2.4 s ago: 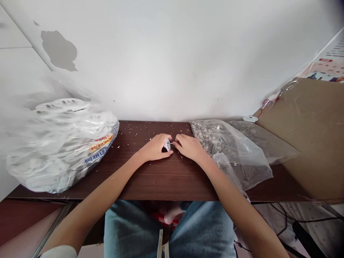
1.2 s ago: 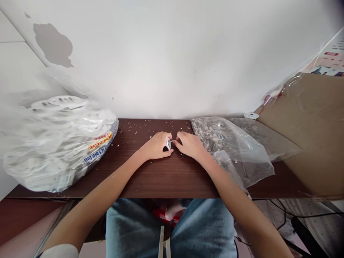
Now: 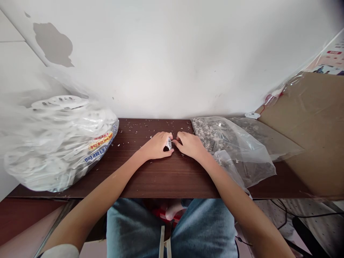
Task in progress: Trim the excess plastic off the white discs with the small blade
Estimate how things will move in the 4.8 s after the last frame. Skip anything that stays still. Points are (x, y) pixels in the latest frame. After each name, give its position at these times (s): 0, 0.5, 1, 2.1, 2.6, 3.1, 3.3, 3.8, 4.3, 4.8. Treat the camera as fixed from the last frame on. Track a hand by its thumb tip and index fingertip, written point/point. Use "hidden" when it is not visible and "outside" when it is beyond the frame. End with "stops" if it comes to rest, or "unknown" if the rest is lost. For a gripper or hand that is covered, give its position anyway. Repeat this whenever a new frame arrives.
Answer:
white plastic disc: (169, 143) (169, 143) (169, 144) (168, 139) (168, 137) (166, 131) (164, 129) (166, 133) stops
small blade: (174, 140) (174, 140) (174, 140) (173, 134) (177, 131) (179, 129) (173, 133) (172, 138) stops
left hand: (173, 151)/(172, 142) (172, 151)/(172, 142) (172, 151)/(172, 143) (173, 148)/(171, 136) (172, 142)/(171, 132) (171, 136)/(170, 132) (170, 135)/(169, 133) (169, 141)/(169, 139) stops
right hand: (176, 141)/(180, 142) (176, 141)/(180, 142) (175, 141)/(179, 142) (175, 136)/(178, 138) (174, 135)/(177, 139) (179, 128)/(178, 138) (176, 134)/(178, 140) (172, 139)/(177, 144) stops

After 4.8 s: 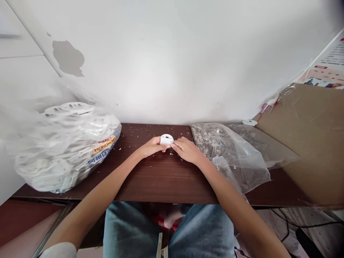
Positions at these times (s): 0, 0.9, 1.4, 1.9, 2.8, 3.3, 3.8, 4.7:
white plastic disc: (167, 140) (167, 138) (167, 138) (166, 135) (97, 94) (92, 102) (87, 109) (87, 109)
small blade: (173, 144) (174, 141) (174, 141) (176, 137) (180, 131) (179, 132) (178, 131) hidden
left hand: (171, 147)/(170, 146) (171, 144)/(171, 140) (172, 144)/(171, 140) (172, 141)/(170, 136) (106, 101)/(96, 87) unknown
right hand: (172, 145)/(175, 151) (173, 143)/(178, 149) (173, 142)/(176, 147) (175, 138)/(179, 145) (181, 132)/(184, 141) (181, 133)/(183, 141) (179, 133)/(180, 141) unknown

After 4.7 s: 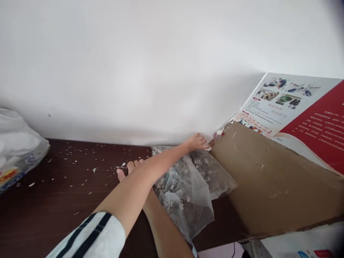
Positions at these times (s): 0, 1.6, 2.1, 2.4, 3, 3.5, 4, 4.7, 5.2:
white plastic disc: (206, 145) (116, 158) (114, 160) (116, 161) (119, 170) (121, 173) stops
left hand: (201, 146)/(207, 148) (109, 163)/(118, 162) (106, 165)/(116, 161) (111, 171)/(118, 160) (124, 178)/(125, 166) (124, 181)/(127, 167) stops

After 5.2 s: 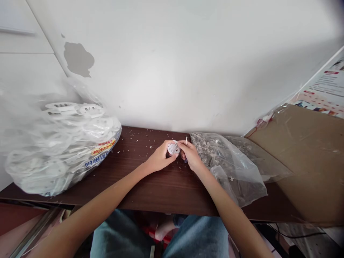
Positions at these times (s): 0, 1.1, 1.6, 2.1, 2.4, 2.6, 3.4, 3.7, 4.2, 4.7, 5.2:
white plastic disc: (174, 148) (172, 147) (172, 146) (173, 147) (173, 148) (176, 147) (171, 146) (172, 146) (170, 145) (170, 146) (167, 144)
small blade: (187, 140) (181, 146) (181, 145) (183, 143) (184, 142) (187, 142) (183, 143) (183, 143) (183, 144) (182, 147) (176, 147)
left hand: (176, 155)/(175, 144) (175, 155)/(175, 145) (176, 154)/(174, 144) (176, 155)/(174, 144) (177, 157)/(175, 144) (175, 153)/(173, 140) (172, 144)/(171, 148) stops

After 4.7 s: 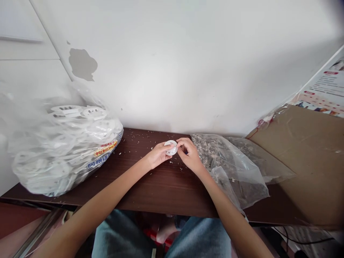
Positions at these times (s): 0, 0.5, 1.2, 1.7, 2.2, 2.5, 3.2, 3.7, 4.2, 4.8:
white plastic disc: (171, 148) (168, 145) (168, 146) (168, 147) (168, 147) (169, 145) (168, 145) (165, 145) (170, 149) (174, 155)
small blade: (183, 148) (177, 148) (176, 147) (175, 148) (175, 149) (176, 148) (176, 148) hidden hidden (184, 144)
left hand: (175, 145)/(175, 145) (173, 143)/(171, 143) (173, 145)/(172, 144) (174, 146)/(173, 144) (173, 148)/(173, 145) (174, 148)/(173, 143) (172, 148)/(171, 143) (171, 144)/(166, 140) (172, 152)/(174, 147) (176, 161)/(174, 145)
right hand: (177, 149)/(176, 148) (178, 146)/(177, 152) (175, 148)/(178, 155) (175, 150)/(178, 156) (174, 151)/(178, 157) (175, 149)/(176, 154) (175, 150)/(173, 151) (192, 142)/(193, 144) (196, 159)/(197, 159) (187, 147)/(187, 149)

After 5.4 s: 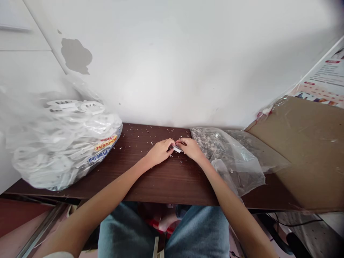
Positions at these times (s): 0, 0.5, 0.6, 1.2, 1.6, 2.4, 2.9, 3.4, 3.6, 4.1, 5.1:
white plastic disc: (177, 148) (177, 149) (177, 150) (177, 149) (177, 149) (177, 148) (176, 149) (175, 150) (175, 151) (174, 149) (169, 137)
left hand: (172, 150)/(174, 148) (171, 150)/(173, 148) (171, 150)/(173, 148) (171, 151)/(173, 148) (171, 150)/(173, 148) (172, 148)/(175, 147) (171, 149)/(174, 147) (173, 149)/(174, 150) (173, 149)/(174, 151) (171, 150)/(174, 148) (173, 142)/(174, 141)

